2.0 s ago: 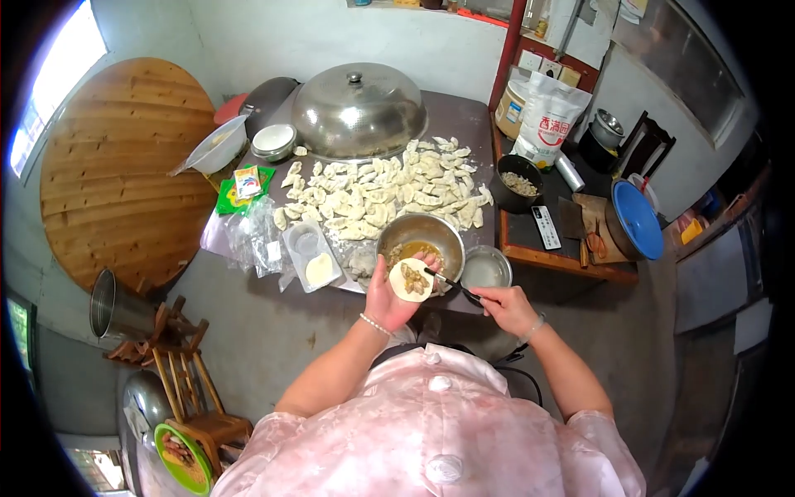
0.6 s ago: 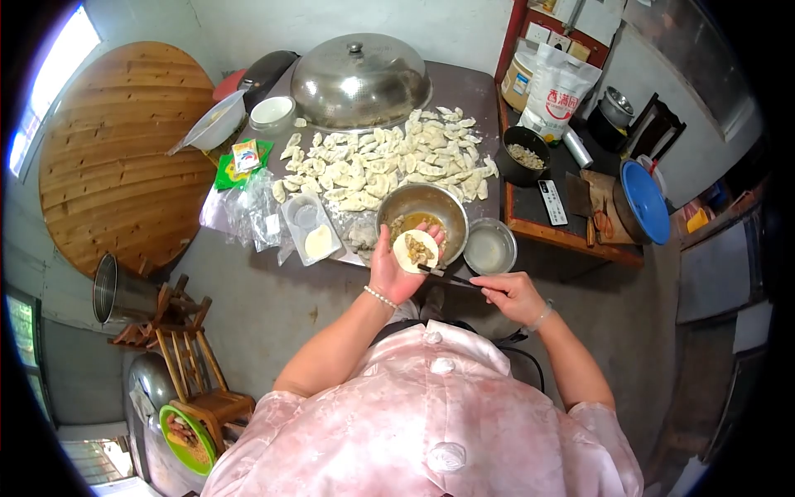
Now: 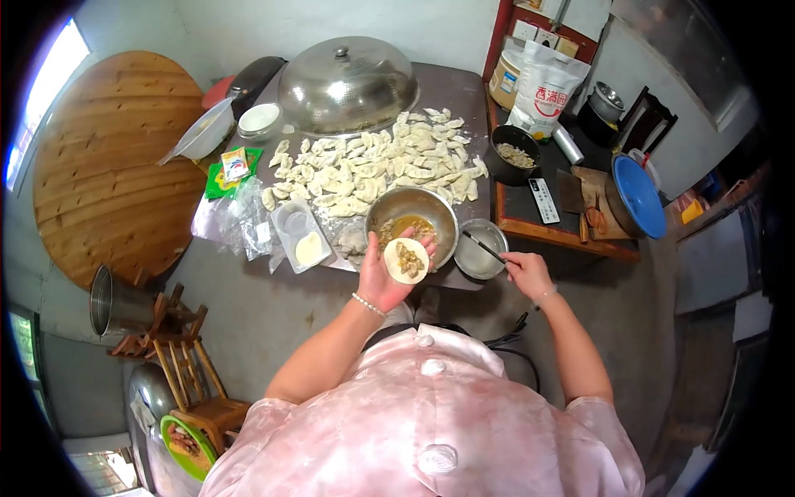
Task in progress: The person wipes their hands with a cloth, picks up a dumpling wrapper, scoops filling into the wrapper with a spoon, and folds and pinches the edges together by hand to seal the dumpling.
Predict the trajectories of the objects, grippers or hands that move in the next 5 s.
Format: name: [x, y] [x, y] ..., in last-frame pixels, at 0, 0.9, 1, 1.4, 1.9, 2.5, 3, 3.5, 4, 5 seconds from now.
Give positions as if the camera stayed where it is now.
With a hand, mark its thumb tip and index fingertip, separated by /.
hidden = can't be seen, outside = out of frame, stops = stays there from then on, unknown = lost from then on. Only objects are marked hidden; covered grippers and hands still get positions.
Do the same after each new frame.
dumpling wrapper with filling: [406, 260] [414, 267] [414, 267] [408, 261] [403, 252] [402, 260] [408, 262] [421, 275] [424, 284] [440, 287]
black chopsticks: [492, 253] [443, 266] [445, 260] [424, 266] [430, 284] [483, 246] [479, 256] [484, 243] stops
left hand: [372, 233]/[416, 230] [378, 237]/[423, 234] [379, 237]/[424, 235] [370, 237]/[416, 230] [361, 231]/[406, 221] [364, 233]/[410, 227] [373, 228]/[421, 229] [389, 234]/[439, 244] [414, 245]/[449, 261] [447, 306]/[465, 288]
right hand: [508, 265]/[501, 258] [468, 280]/[450, 267] [471, 274]/[452, 260] [458, 282]/[443, 269] [460, 300]/[448, 286] [487, 256]/[486, 257] [486, 240]/[481, 229] [459, 275]/[451, 266] [448, 288]/[447, 282] [452, 283]/[456, 281]

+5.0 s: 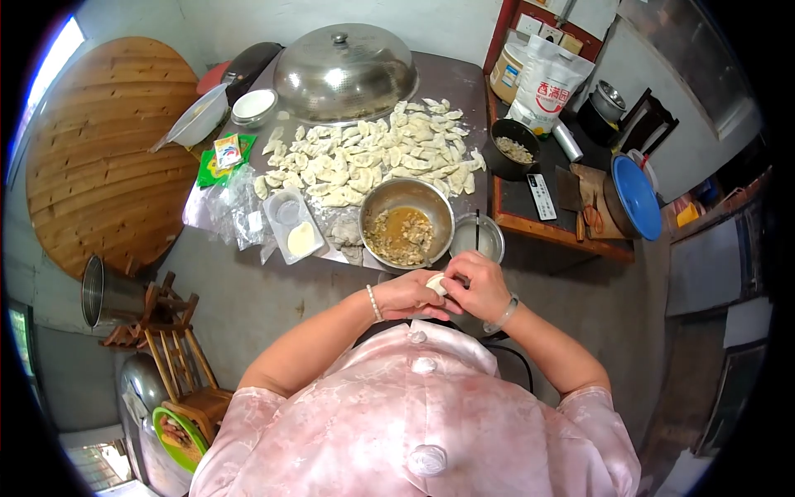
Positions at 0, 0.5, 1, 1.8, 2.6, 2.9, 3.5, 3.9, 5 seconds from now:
dumpling wrapper with filling: [436, 285] [438, 284] [444, 276] [456, 275] [443, 281] [446, 272] [444, 276] [434, 277] [433, 277]
left hand: [443, 304]/[462, 286] [445, 301]/[466, 289] [452, 294]/[463, 275] [440, 278]/[443, 262] [454, 285]/[457, 274] [439, 266]/[441, 262] [450, 275]/[450, 256] [446, 276]/[446, 274] [445, 279]/[442, 264]
right hand: [448, 280]/[453, 278] [445, 289]/[447, 283] [458, 274]/[460, 273] [470, 275]/[470, 272] [460, 281]/[460, 277] [470, 273]/[465, 253] [463, 277]/[461, 273] [454, 278]/[453, 275] [452, 275]/[454, 272]

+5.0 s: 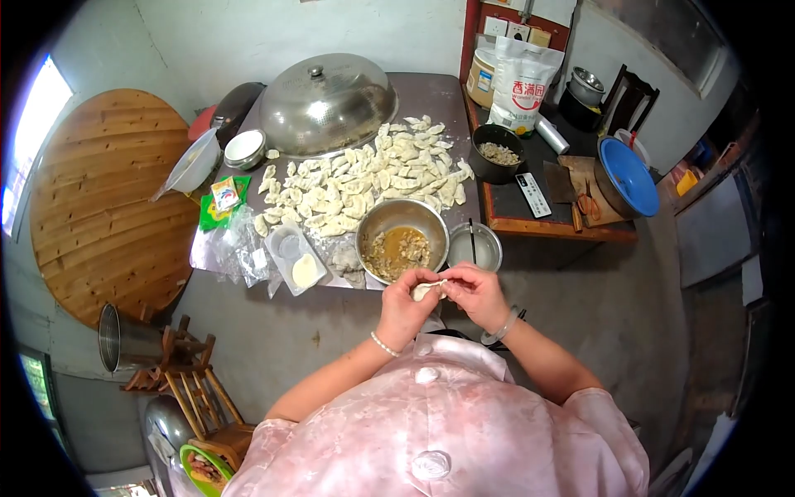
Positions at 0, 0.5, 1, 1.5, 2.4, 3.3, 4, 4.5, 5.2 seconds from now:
dumpling wrapper with filling: [426, 290] [434, 284] [429, 288] [436, 293] [434, 290] [444, 281] [449, 290] [438, 290] [446, 293]
right hand: [444, 286]/[445, 282] [457, 274]/[455, 277] [446, 291]/[446, 281] [456, 283]/[452, 275] [447, 289]/[447, 281] [451, 276]/[447, 272] [445, 288]/[447, 284] [443, 283]/[437, 279] [438, 291]/[440, 288]

